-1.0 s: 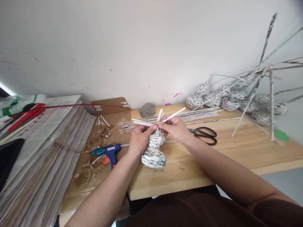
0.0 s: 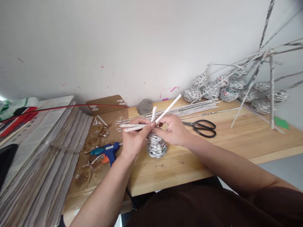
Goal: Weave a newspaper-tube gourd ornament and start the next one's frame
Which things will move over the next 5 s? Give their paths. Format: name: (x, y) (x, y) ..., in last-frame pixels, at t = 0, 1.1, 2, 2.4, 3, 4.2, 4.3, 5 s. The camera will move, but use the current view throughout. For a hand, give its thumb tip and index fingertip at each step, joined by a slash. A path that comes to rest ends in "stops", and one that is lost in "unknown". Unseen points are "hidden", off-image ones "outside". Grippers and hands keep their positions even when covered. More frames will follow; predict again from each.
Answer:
woven newspaper gourd with loose tube ends: (156, 144) (152, 132) (152, 139) (154, 141) (161, 137) (157, 137) stops
left hand: (155, 123)/(153, 125) (148, 119)/(145, 121) (151, 121)/(148, 123) (152, 121)/(148, 125) (153, 122)/(150, 120) (154, 122)/(147, 123) (152, 120)/(145, 121) (159, 132)/(146, 126)
right hand: (152, 128)/(153, 130) (147, 135)/(144, 126) (145, 133)/(141, 128) (147, 130)/(145, 134) (153, 120)/(154, 120) (155, 119)/(156, 121) (171, 120)/(172, 122) (199, 133)/(201, 130)

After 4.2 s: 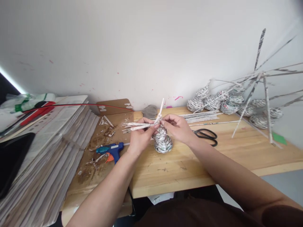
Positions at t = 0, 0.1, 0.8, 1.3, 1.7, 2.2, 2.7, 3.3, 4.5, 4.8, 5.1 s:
woven newspaper gourd with loose tube ends: (162, 140) (162, 140) (163, 137) (167, 142) (165, 143) (166, 143) (165, 143) (161, 141) (164, 149) (165, 148) (161, 140)
black scissors: (203, 136) (203, 136) (200, 137) (196, 152) (191, 151) (190, 151) (188, 149) (195, 141) (198, 139) stops
left hand: (161, 125)/(154, 125) (159, 123)/(152, 124) (166, 133)/(154, 127) (170, 143)/(159, 135) (170, 145)/(160, 136) (170, 146)/(162, 136) (170, 145)/(163, 135) (164, 130)/(159, 128) (165, 131)/(158, 126) (165, 131)/(161, 126) (159, 123)/(155, 123)
right hand: (161, 123)/(162, 125) (175, 126)/(175, 128) (201, 141)/(202, 138) (193, 159)/(197, 153) (186, 166)/(191, 152) (184, 158)/(195, 155) (183, 153)/(191, 151) (192, 140)/(190, 137) (162, 126)/(162, 124) (161, 127)/(157, 120) (158, 122)/(159, 124)

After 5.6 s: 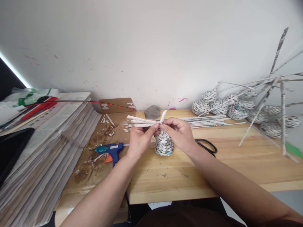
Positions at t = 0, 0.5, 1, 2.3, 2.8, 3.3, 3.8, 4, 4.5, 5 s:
woven newspaper gourd with loose tube ends: (164, 143) (164, 145) (163, 144) (161, 141) (155, 142) (158, 153) (151, 133) (148, 134) (144, 139) (144, 139)
black scissors: (203, 145) (203, 145) (203, 145) (203, 145) (203, 145) (203, 145) (199, 145) (198, 145) (200, 154) hidden
left hand: (161, 124)/(159, 123) (161, 124)/(159, 124) (161, 124)/(159, 125) (164, 131)/(161, 127) (161, 128)/(159, 125) (169, 136)/(163, 131) (161, 131)/(162, 132) (159, 132)/(164, 132) (164, 135)/(167, 138) (164, 136)/(167, 138)
right hand: (159, 127)/(160, 126) (160, 126)/(161, 127) (161, 125)/(164, 128) (162, 127)/(164, 129) (160, 128)/(163, 128) (171, 139)/(168, 131) (206, 149)/(205, 149) (204, 149)/(206, 149) (198, 163)/(200, 154) unknown

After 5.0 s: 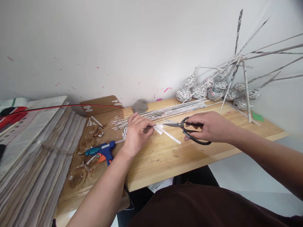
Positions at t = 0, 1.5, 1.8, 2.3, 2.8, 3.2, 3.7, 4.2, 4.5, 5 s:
woven newspaper gourd with loose tube ends: (133, 132) (141, 129) (140, 132) (141, 132) (142, 134) (146, 134) (146, 136) (145, 136) (146, 139) (147, 135)
black scissors: hidden (187, 126) (179, 127) (183, 121) stops
short paper tube offcut: hidden (166, 160) (166, 160) (156, 131) (157, 129) stops
left hand: (151, 126)/(154, 127) (150, 124)/(152, 125) (146, 119)/(144, 118) (143, 114)/(140, 114) (143, 115)/(140, 113) (147, 117)/(142, 116) (148, 118)/(143, 117) (146, 118)/(144, 117) (148, 123)/(144, 120) (145, 117)/(144, 115)

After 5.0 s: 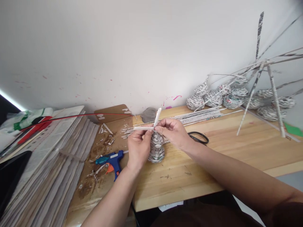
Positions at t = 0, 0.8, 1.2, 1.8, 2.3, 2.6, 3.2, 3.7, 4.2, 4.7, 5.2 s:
woven newspaper gourd with loose tube ends: (156, 149) (157, 147) (160, 145) (162, 145) (162, 151) (164, 152) (162, 158) (162, 152) (162, 150) stops
left hand: (154, 129)/(153, 126) (154, 128)/(152, 127) (160, 131)/(158, 130) (157, 131)/(156, 131) (157, 129)/(152, 127) (158, 131)/(154, 128) (161, 135)/(156, 129) (156, 130)/(151, 130) stops

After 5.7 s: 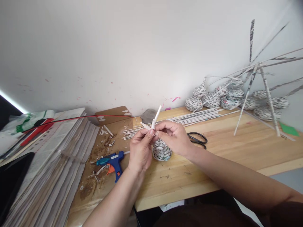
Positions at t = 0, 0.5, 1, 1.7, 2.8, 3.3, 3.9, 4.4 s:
woven newspaper gourd with loose tube ends: (161, 149) (160, 146) (158, 144) (157, 146) stops
left hand: (156, 130)/(152, 132) (153, 128)/(150, 130) (152, 128)/(148, 130) (149, 127)/(146, 131) (150, 127)/(148, 127) (150, 126)/(147, 128) (157, 130)/(153, 132) (152, 127)/(149, 129)
right hand: (154, 133)/(155, 132) (155, 126)/(154, 126) (152, 121)/(153, 122) (148, 128)/(152, 126) (150, 126)/(155, 126) (152, 123)/(154, 126) (156, 118)/(155, 121) (153, 120)/(155, 122)

